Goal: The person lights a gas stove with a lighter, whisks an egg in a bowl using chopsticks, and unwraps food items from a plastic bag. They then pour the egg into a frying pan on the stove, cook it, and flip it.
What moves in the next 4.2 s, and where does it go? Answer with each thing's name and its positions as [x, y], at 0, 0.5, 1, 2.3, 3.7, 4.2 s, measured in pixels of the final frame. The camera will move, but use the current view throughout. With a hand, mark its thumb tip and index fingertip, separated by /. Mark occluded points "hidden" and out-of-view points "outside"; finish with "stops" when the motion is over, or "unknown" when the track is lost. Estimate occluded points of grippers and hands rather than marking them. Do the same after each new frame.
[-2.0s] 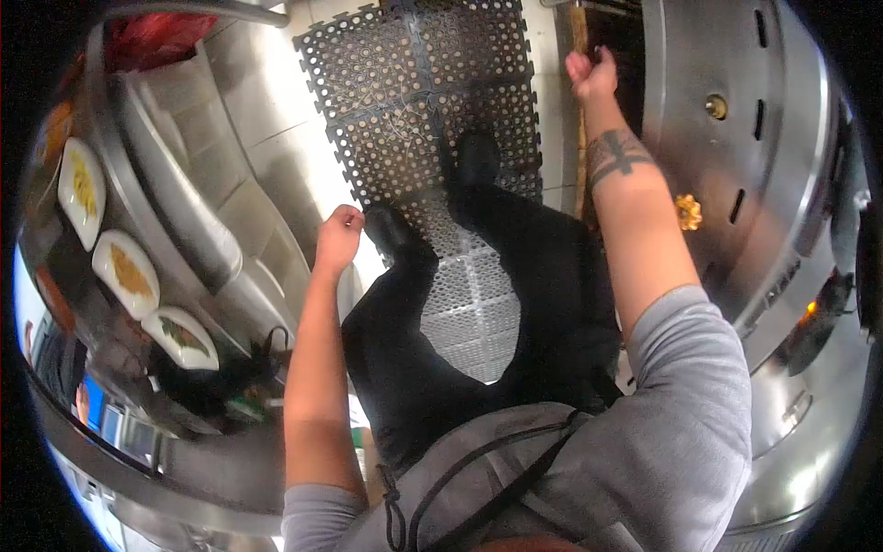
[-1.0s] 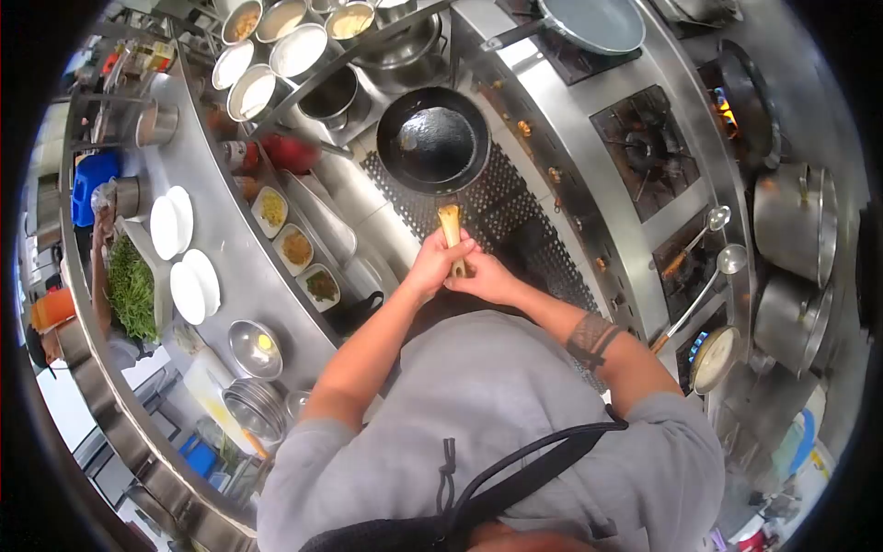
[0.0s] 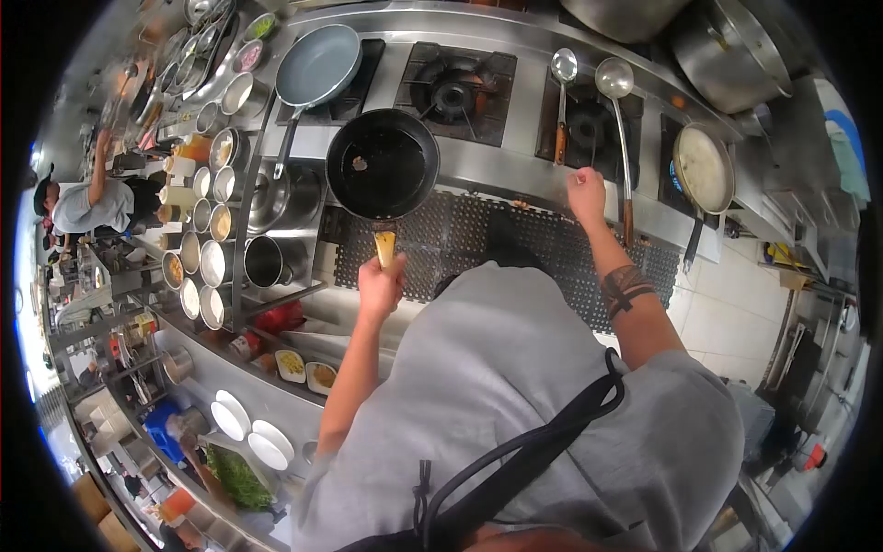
small black frying pan with wooden handle: [382, 166] [441, 95] [451, 63] [436, 50] [448, 80] [445, 81]
metal serving spoon with wooden handle: [561, 99] [564, 100] [492, 50] [472, 70] [545, 120] [555, 109]
left hand: [402, 254]/[399, 268] [452, 180]/[445, 196] [440, 133]/[434, 147] [419, 115]/[410, 128] [425, 145]/[419, 140] [371, 230]/[368, 230]
right hand: [565, 176]/[574, 174] [559, 137]/[561, 143] [542, 97]/[540, 80] [529, 96]/[522, 105] [524, 169]/[526, 176] [535, 139]/[553, 155]

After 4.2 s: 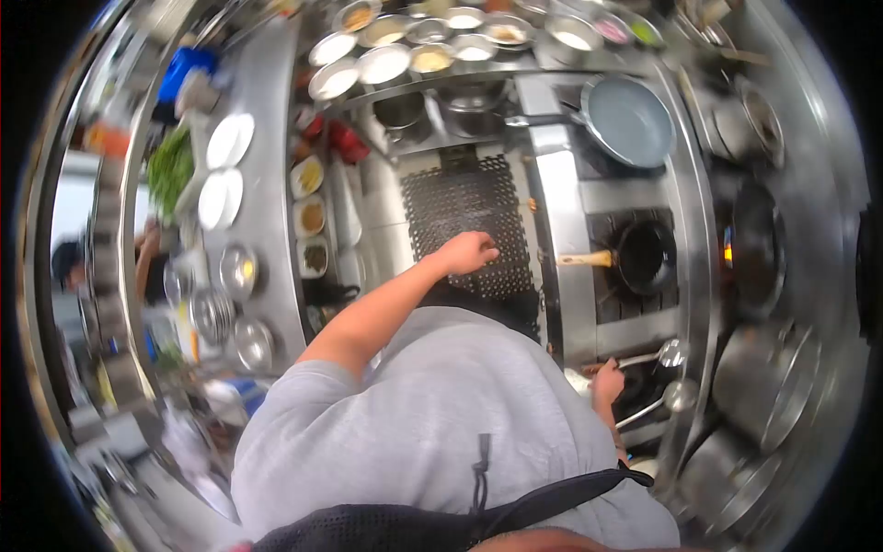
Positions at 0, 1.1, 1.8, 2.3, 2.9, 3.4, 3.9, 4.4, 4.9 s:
small black frying pan with wooden handle: [643, 257] [643, 257] [643, 257] [643, 257] [643, 257] [643, 257] [643, 257] [645, 275] [647, 268]
red and yellow long-neck lighter: hidden [150, 458] [462, 317] [609, 316] [608, 296] [592, 328] [576, 350] [572, 377] [566, 380]
left hand: [496, 255]/[492, 248] [156, 477]/[156, 481] [430, 360]/[441, 345] [544, 263]/[542, 249] [546, 258]/[545, 256] [544, 258]/[542, 253] [546, 237]/[542, 231] [580, 280]/[587, 273] [584, 293]/[584, 279]
right hand: [613, 358]/[604, 374] [399, 310]/[412, 308] [463, 322]/[453, 325] [604, 328]/[602, 328] [607, 305]/[599, 309] [586, 340]/[584, 339] [568, 367]/[574, 361] [563, 390]/[571, 383] [555, 393]/[566, 382]

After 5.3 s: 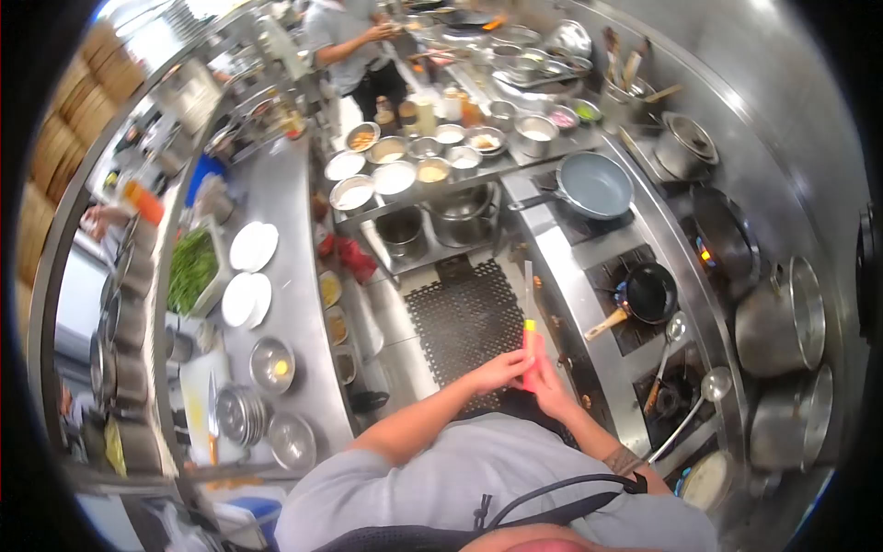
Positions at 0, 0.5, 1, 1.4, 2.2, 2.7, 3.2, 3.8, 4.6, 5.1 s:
red and yellow long-neck lighter: [530, 338] [292, 480] [155, 511] hidden hidden hidden hidden hidden hidden hidden
left hand: [531, 357]/[539, 356] [303, 491]/[282, 483] [169, 526]/[159, 523] [144, 485]/[135, 482] [400, 272]/[398, 267] [382, 263]/[382, 265] [356, 263]/[357, 266] [362, 247]/[362, 251] [384, 283]/[385, 284] [453, 289]/[461, 292]
right hand: [533, 372]/[538, 344] [407, 419]/[385, 397] [404, 416]/[395, 401] [486, 371]/[489, 370] [467, 250]/[465, 252] [525, 303]/[526, 307] [487, 301]/[484, 302] [506, 286]/[504, 287] [496, 400]/[499, 399] [486, 460]/[493, 459]

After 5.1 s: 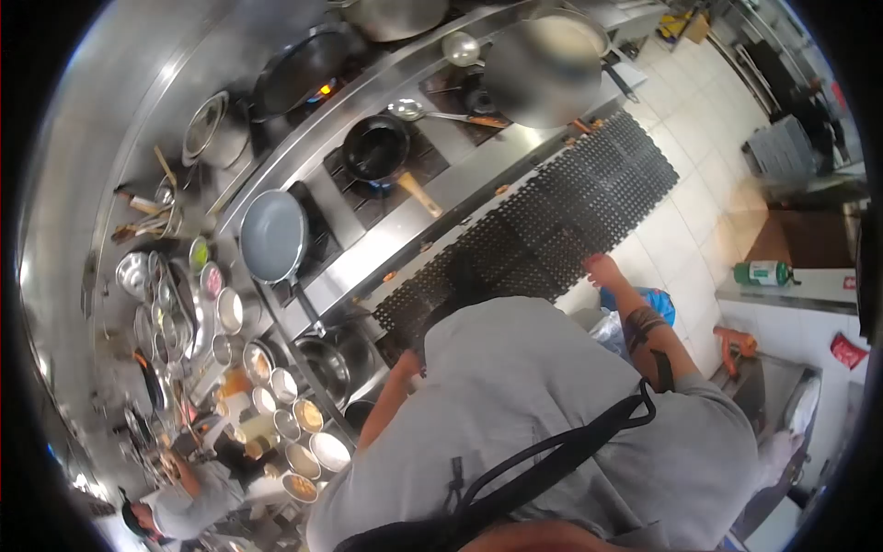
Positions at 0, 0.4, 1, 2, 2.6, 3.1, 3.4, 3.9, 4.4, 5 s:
left hand: [420, 361]/[420, 352] [463, 300]/[459, 293] [514, 269]/[504, 268] [592, 334]/[593, 338] [624, 344]/[620, 342] [670, 302]/[666, 303] [662, 294]/[660, 296] [658, 311]/[656, 309] [581, 460]/[578, 457] [519, 461]/[521, 458]
right hand: [586, 279]/[583, 272] [617, 296]/[615, 290] [582, 108]/[580, 109] [536, 216]/[530, 220] [556, 293]/[553, 296] [601, 229]/[598, 233] [601, 198]/[599, 200] [589, 222]/[587, 223] [533, 314]/[529, 312] [438, 395]/[437, 393]

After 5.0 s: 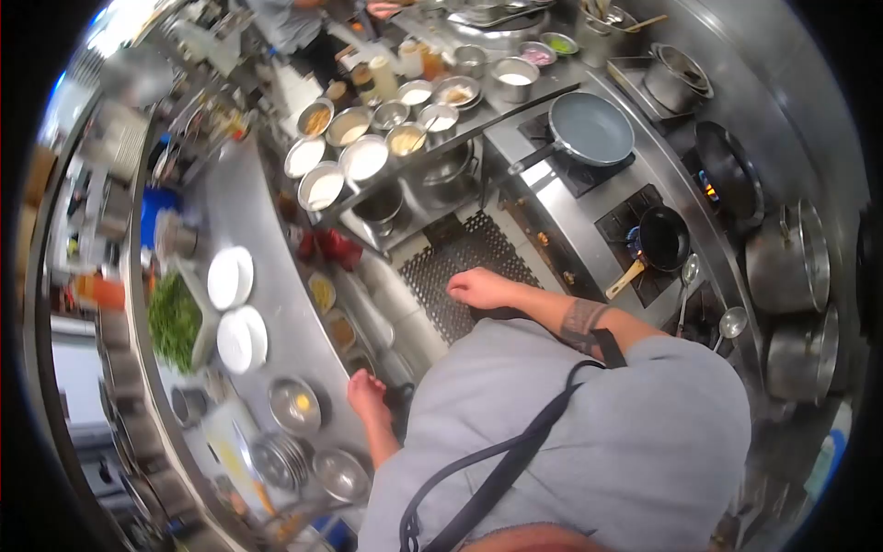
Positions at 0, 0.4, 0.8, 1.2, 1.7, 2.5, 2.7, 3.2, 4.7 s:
steel bowl with egg: [295, 407] [295, 407] [295, 407] [295, 407] [295, 407] [295, 407] [295, 407] [300, 405] [334, 373]
long wooden chopsticks: [644, 23] [644, 23] [644, 23] [644, 23] [637, 25] [574, 59] [537, 83] [335, 257] [329, 329]
left hand: [362, 370]/[364, 372] [397, 295]/[392, 294] [398, 285]/[393, 286] [413, 257]/[408, 264] [433, 213]/[428, 221] [378, 345]/[380, 347] [332, 387]/[342, 385] [321, 412]/[322, 412] [352, 400]/[349, 391]
right hand: [455, 293]/[453, 291] [440, 206]/[437, 208] [547, 60]/[542, 57] [633, 11]/[634, 13] [643, 7]/[647, 13] outside unknown

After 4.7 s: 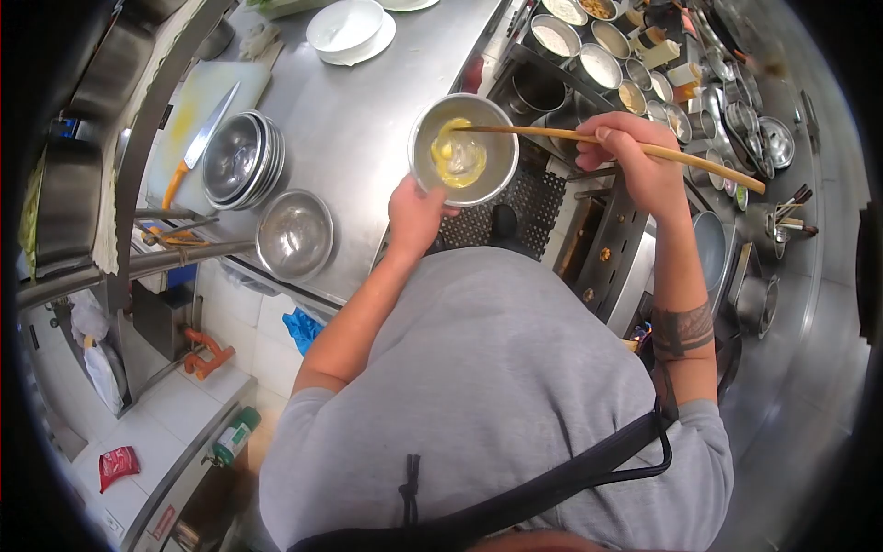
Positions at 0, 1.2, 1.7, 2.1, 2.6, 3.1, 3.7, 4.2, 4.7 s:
steel bowl with egg: [464, 150] [464, 176] [430, 194] [438, 187] [463, 178] [462, 167] [470, 160] [487, 153] [486, 152]
long wooden chopsticks: [614, 144] [613, 170] [567, 175] [603, 164] [632, 173] [627, 174] [646, 164] [702, 168] [673, 160]
left hand: [440, 188]/[440, 177] [440, 208]/[437, 199] [416, 222]/[412, 209] [418, 227]/[418, 213] [438, 213]/[437, 203] [437, 205]/[436, 199] [444, 199]/[444, 188] [459, 187]/[460, 178] [458, 187]/[461, 174]
right hand: [603, 137]/[582, 141] [605, 160]/[585, 169] [553, 148]/[543, 160] [558, 161]/[541, 171] [606, 158]/[588, 168] [620, 153]/[598, 164] [629, 149]/[607, 156] [649, 159]/[631, 170] [652, 151]/[634, 156]

